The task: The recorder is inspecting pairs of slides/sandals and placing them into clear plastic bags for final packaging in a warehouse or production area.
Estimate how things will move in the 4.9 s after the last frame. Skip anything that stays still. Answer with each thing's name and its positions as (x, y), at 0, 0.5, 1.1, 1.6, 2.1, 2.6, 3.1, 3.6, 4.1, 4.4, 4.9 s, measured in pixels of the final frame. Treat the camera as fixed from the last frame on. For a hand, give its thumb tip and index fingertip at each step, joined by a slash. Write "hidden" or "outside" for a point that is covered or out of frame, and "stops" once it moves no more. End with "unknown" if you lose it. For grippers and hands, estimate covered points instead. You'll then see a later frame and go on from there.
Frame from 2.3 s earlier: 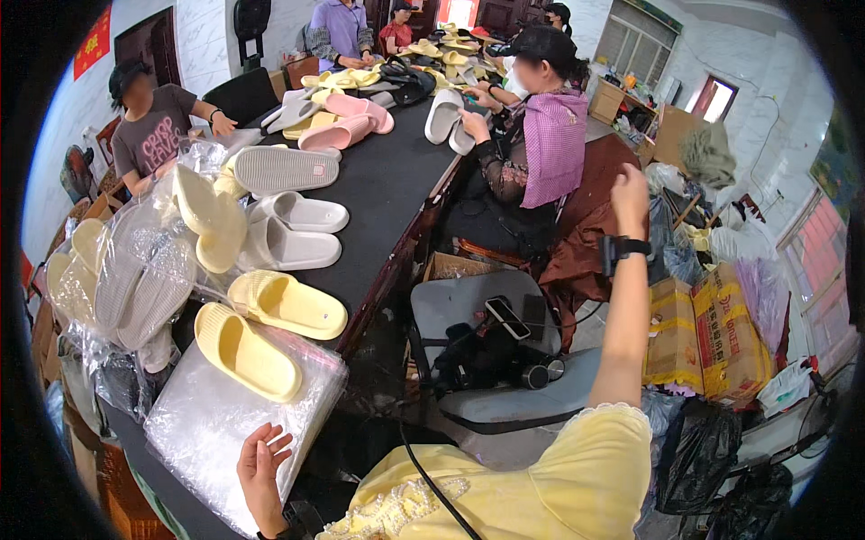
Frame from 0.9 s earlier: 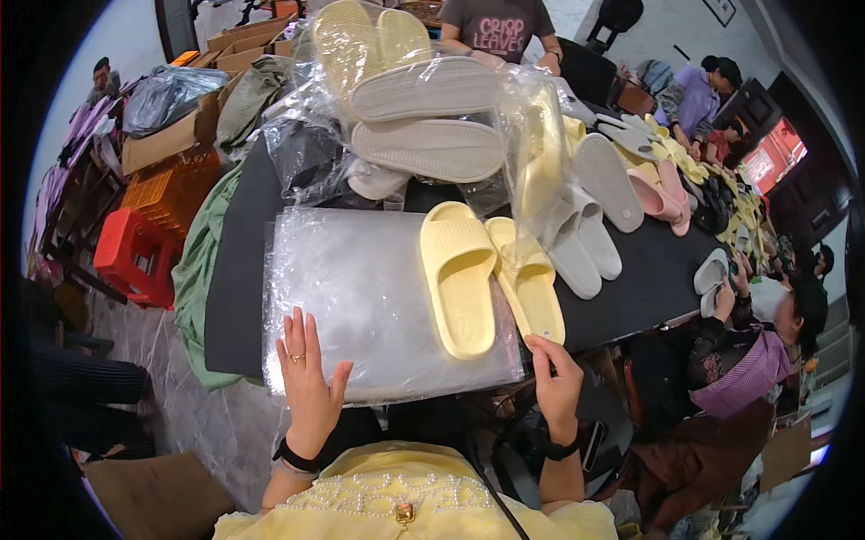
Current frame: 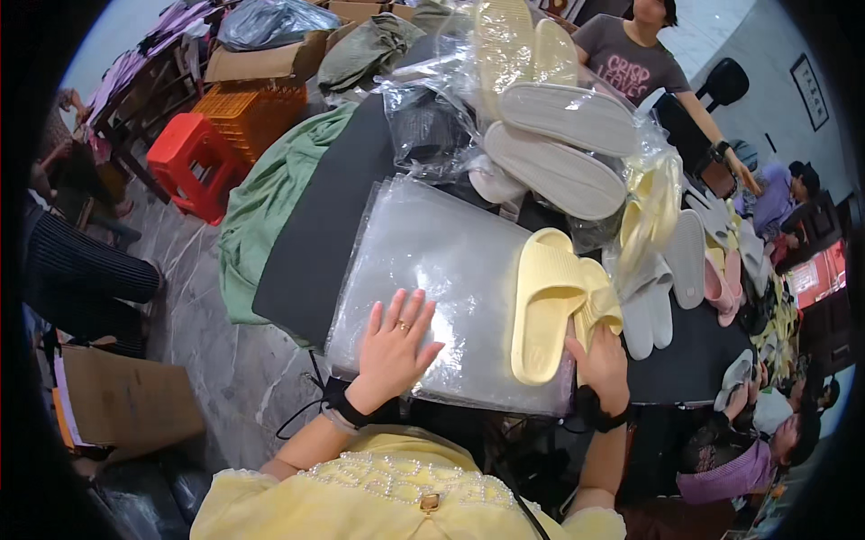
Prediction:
pair of yellow slides: (561, 304) (566, 301) (451, 334) (412, 338) (431, 260) (674, 299) (692, 292) (686, 299) stops
left hand: (436, 345)/(431, 305) (447, 350)/(433, 301) (434, 359)/(426, 312) (438, 363)/(426, 321) (452, 358)/(435, 309) (444, 355)/(432, 303) unknown
right hand: (568, 344)/(591, 325) (581, 300)/(579, 296) (472, 335)/(462, 325) (433, 343)/(430, 336) (455, 252)/(446, 242) (690, 321)/(695, 302) (654, 297)/(666, 285) (508, 337)/(483, 306) (428, 206)/(407, 198) (432, 204)/(411, 197) (431, 211)/(412, 207)

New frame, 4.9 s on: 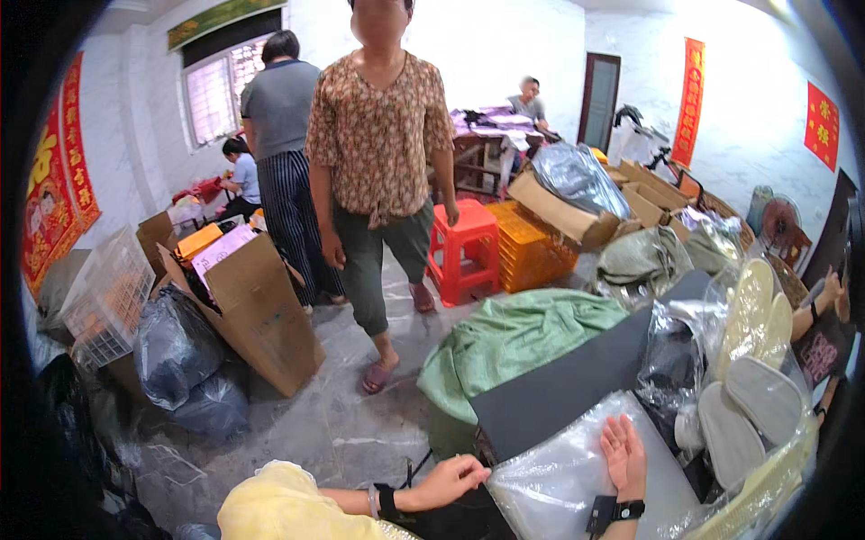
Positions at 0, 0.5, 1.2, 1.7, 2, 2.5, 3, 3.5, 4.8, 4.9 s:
stack of clear plastic bags: (581, 486) (581, 486) (588, 500) (583, 498) (585, 499) (581, 501) (592, 495) (601, 492) (611, 502) (611, 502)
left hand: (488, 472)/(481, 478) (504, 473)/(496, 475) (503, 474)/(502, 471) (508, 470)/(502, 468) (495, 477)/(489, 440) (520, 480)/(525, 483) (530, 481)/(531, 486) (532, 481)/(531, 486) (550, 488)/(568, 451) (549, 487)/(568, 451)
right hand: (635, 428)/(623, 416) (638, 428)/(626, 416) (658, 426)/(646, 407) (639, 427)/(649, 414) (618, 436)/(639, 419) (623, 407)/(639, 400) (635, 419)/(644, 407) (578, 516)/(609, 486) outside outside

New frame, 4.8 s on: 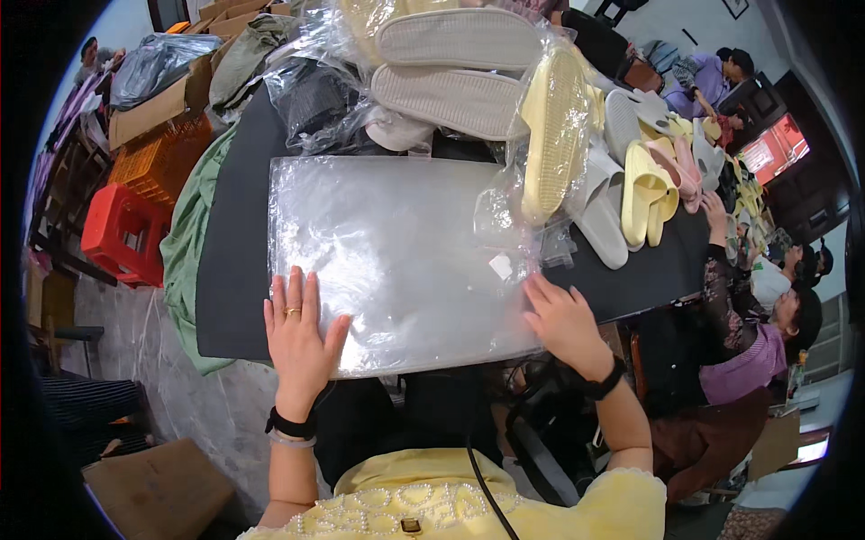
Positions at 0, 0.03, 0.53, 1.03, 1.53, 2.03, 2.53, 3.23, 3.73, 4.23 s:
pair of yellow ribbed slides: (554, 132) (554, 132) (554, 132) (603, 142) (511, 146) (378, 214) stops
clear plastic bag: (547, 151) (547, 151) (547, 151) (600, 152) (523, 161) (402, 220) (398, 231) (398, 231) (404, 227) (401, 219)
left hand: (344, 317)/(310, 276) (343, 317)/(309, 276) (350, 315)/(313, 274) (350, 311)/(315, 271) (352, 307)/(315, 268) (356, 309)/(320, 270) (354, 311)/(318, 272) (354, 309)/(317, 270) (336, 306)/(316, 274) (324, 303)/(318, 281)
right hand: (528, 319)/(529, 286) (537, 319)/(540, 288) (510, 197)/(561, 136) (610, 182)/(627, 163) (603, 183)/(594, 170) (523, 160)/(519, 156) (524, 230)/(517, 221) (531, 229)/(518, 222) (541, 206)/(528, 207) (485, 175)/(492, 157)

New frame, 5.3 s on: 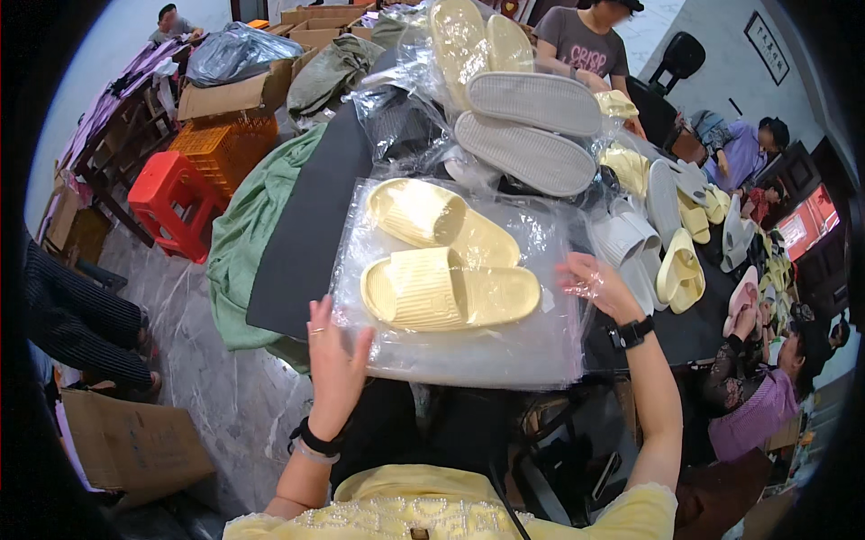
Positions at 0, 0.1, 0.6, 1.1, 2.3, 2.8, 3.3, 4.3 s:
pair of yellow ribbed slides: (447, 258) (447, 259) (449, 259) (446, 262) (446, 262) (446, 262) (439, 259) (712, 280)
left hand: (362, 332)/(341, 308) (339, 322)/(321, 313) (348, 323)/(327, 306) (377, 312)/(352, 270) (399, 324)/(364, 278) (402, 324)/(367, 277) (404, 324)/(369, 277) (430, 350)/(400, 289)
right hand: (573, 261)/(567, 258) (573, 290)/(568, 281) (565, 295)/(572, 264) (573, 320)/(566, 316) (553, 259)/(520, 267) (532, 267)/(516, 246) (441, 263)/(428, 235) (708, 303)/(705, 283)

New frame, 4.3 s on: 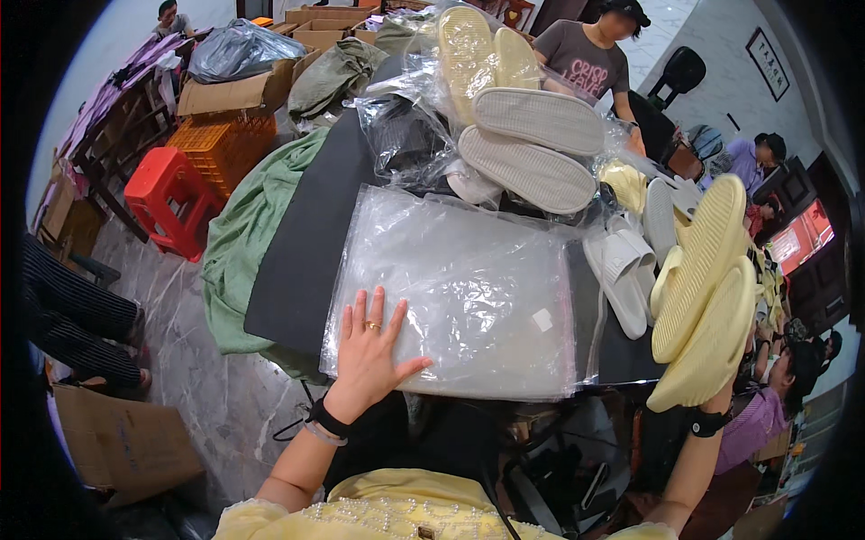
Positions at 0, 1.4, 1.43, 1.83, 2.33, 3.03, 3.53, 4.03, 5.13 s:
pair of yellow ribbed slides: (705, 300) (510, 308) (509, 308) (510, 308) (523, 308) (392, 328) (422, 271) (470, 284) (579, 320)
clear plastic bag: (457, 281) (436, 282) (435, 279) (431, 282) (463, 291) stops
left hand: (429, 363)/(400, 302) (408, 196)/(401, 181) (403, 192)/(396, 183) (372, 188)/(362, 195) (395, 353)/(367, 308) (383, 364)/(360, 322) (369, 351)/(344, 316) (388, 333)/(355, 293) unknown
right hand: (701, 322)/(698, 302) (520, 306)/(515, 283) (519, 307)/(515, 283) (517, 307)/(512, 287) (522, 308)/(523, 280) (395, 321)/(390, 312) (428, 257)/(430, 249) (476, 275)/(477, 258) (585, 312)/(587, 303)

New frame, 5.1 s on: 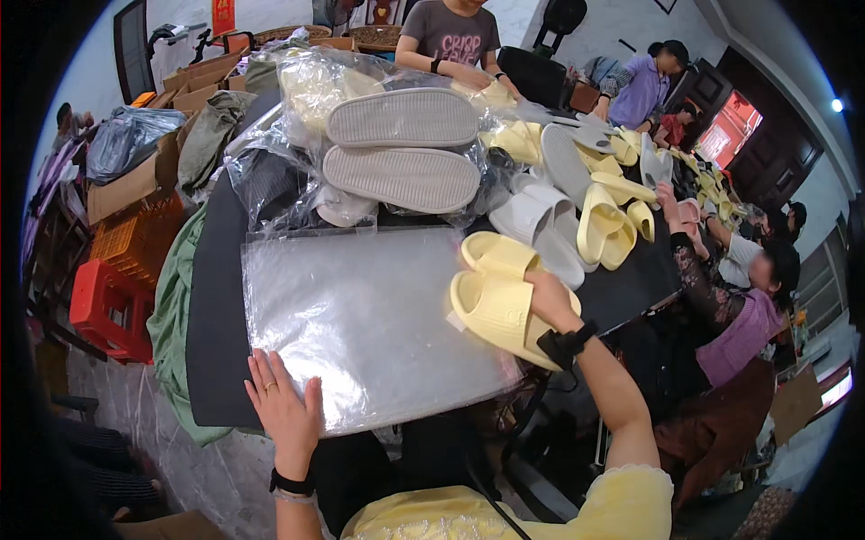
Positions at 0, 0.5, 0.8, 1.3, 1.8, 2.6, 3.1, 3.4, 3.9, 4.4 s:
pair of yellow ribbed slides: (511, 297) (530, 273) (573, 222) (582, 178) stops
bagged pair of grey slides: (401, 148) (401, 148) (401, 148) (401, 148) (399, 178) (378, 294) (377, 292) (365, 296) (352, 319) (352, 319)
right hand: (513, 287)/(513, 277) (534, 260)/(538, 255) (584, 213)/(586, 208) (426, 150)/(431, 108) (433, 158)/(435, 133) (532, 221)/(515, 233) (499, 254)/(500, 229) (500, 241)/(502, 206) (508, 308)/(502, 311) (508, 357)/(509, 355)

